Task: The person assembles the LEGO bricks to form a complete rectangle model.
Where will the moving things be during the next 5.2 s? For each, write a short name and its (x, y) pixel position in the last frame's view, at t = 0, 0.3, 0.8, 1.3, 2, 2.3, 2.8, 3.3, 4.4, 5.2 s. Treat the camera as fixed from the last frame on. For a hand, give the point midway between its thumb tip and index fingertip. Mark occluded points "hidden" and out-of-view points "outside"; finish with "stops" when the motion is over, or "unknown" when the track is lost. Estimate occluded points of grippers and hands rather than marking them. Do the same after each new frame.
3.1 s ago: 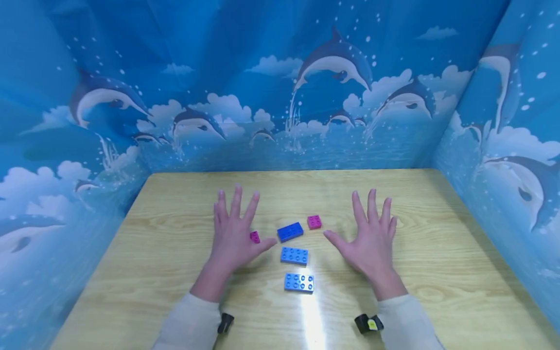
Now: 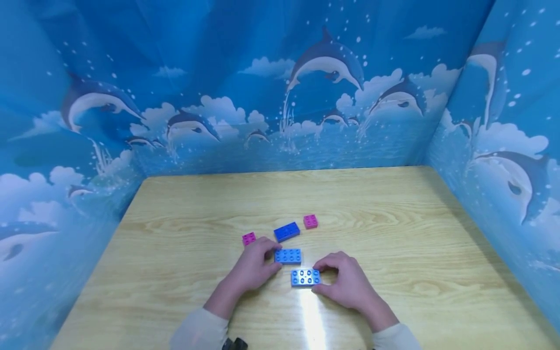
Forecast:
light blue long brick: (305, 278) (309, 277) (313, 268) (312, 263) (311, 255) stops
left hand: (282, 257) (280, 258) (278, 258) (278, 258) (278, 257) (278, 257) (278, 257) (281, 249) (284, 233) (284, 233)
right hand: (312, 281) (316, 279) (319, 272) (319, 266) (318, 258) stops

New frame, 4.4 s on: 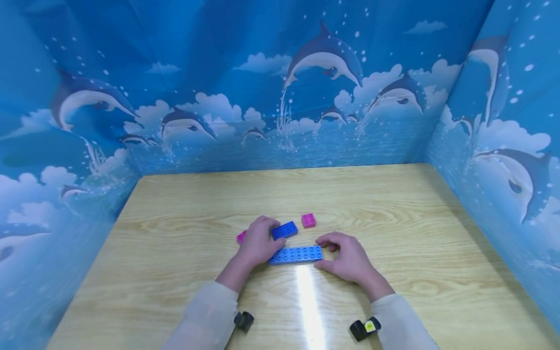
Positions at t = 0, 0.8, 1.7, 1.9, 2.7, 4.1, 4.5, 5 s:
dark blue long brick: (284, 230) (284, 230) (288, 237) (291, 240) (294, 250) stops
left hand: (282, 233) (281, 232) (284, 239) (286, 242) (290, 251) stops
right hand: (315, 255) (315, 256) (315, 255) (315, 255) (314, 256) (303, 251) stops

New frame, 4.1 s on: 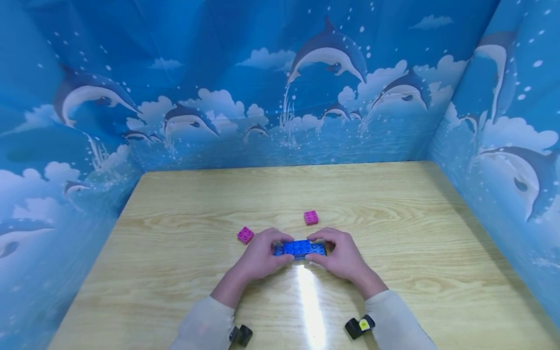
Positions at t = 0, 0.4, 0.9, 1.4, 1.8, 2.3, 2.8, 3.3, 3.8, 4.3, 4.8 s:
right hand: (306, 248) (306, 250) (306, 250) (306, 250) (306, 251) (305, 251) (304, 251) (305, 251) (310, 244) (320, 225) (315, 217)

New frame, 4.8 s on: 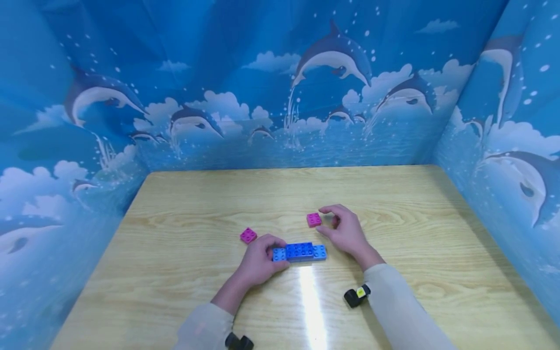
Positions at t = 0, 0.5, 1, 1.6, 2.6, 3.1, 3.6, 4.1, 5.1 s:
pink square brick: (314, 220) (314, 219) (314, 220) (317, 220) (319, 226) (321, 236) (322, 245) stops
right hand: (318, 219) (313, 218) (313, 220) (316, 220) (319, 227) (322, 238) (323, 247) (320, 251) (318, 251)

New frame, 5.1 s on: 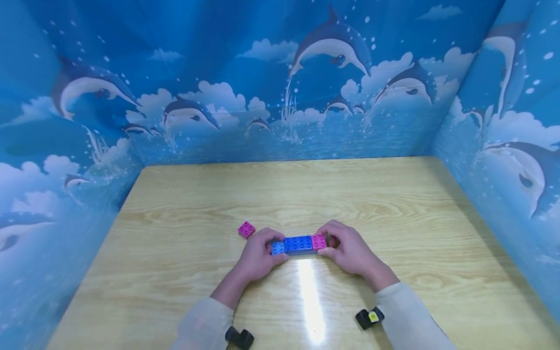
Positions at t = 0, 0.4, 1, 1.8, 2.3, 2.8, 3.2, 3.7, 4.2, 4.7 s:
pink square brick: (247, 229) (247, 229) (247, 229) (247, 229) (246, 230) (248, 232) (249, 233) (258, 235) (266, 240) (274, 245)
left hand: (286, 248) (285, 249) (280, 242) (250, 227) (246, 231) (249, 232) (250, 234) (258, 237) (267, 243) (276, 249)

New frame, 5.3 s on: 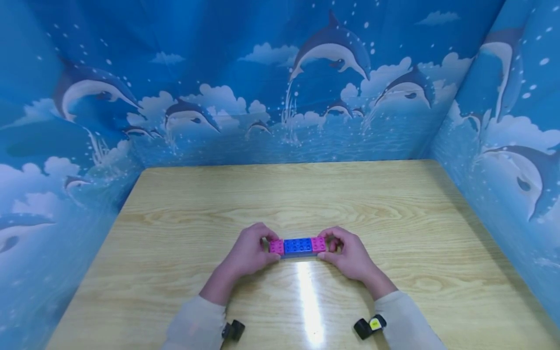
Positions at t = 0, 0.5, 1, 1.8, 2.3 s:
light blue long brick: (311, 254) (311, 254) (311, 254) (309, 251) (306, 243)
dark blue long brick: (297, 246) (297, 246) (298, 246) (296, 240) (295, 235)
pink square brick: (318, 244) (318, 244) (319, 244) (317, 239) (315, 233)
left hand: (278, 251) (279, 251) (278, 251) (274, 242) (272, 240)

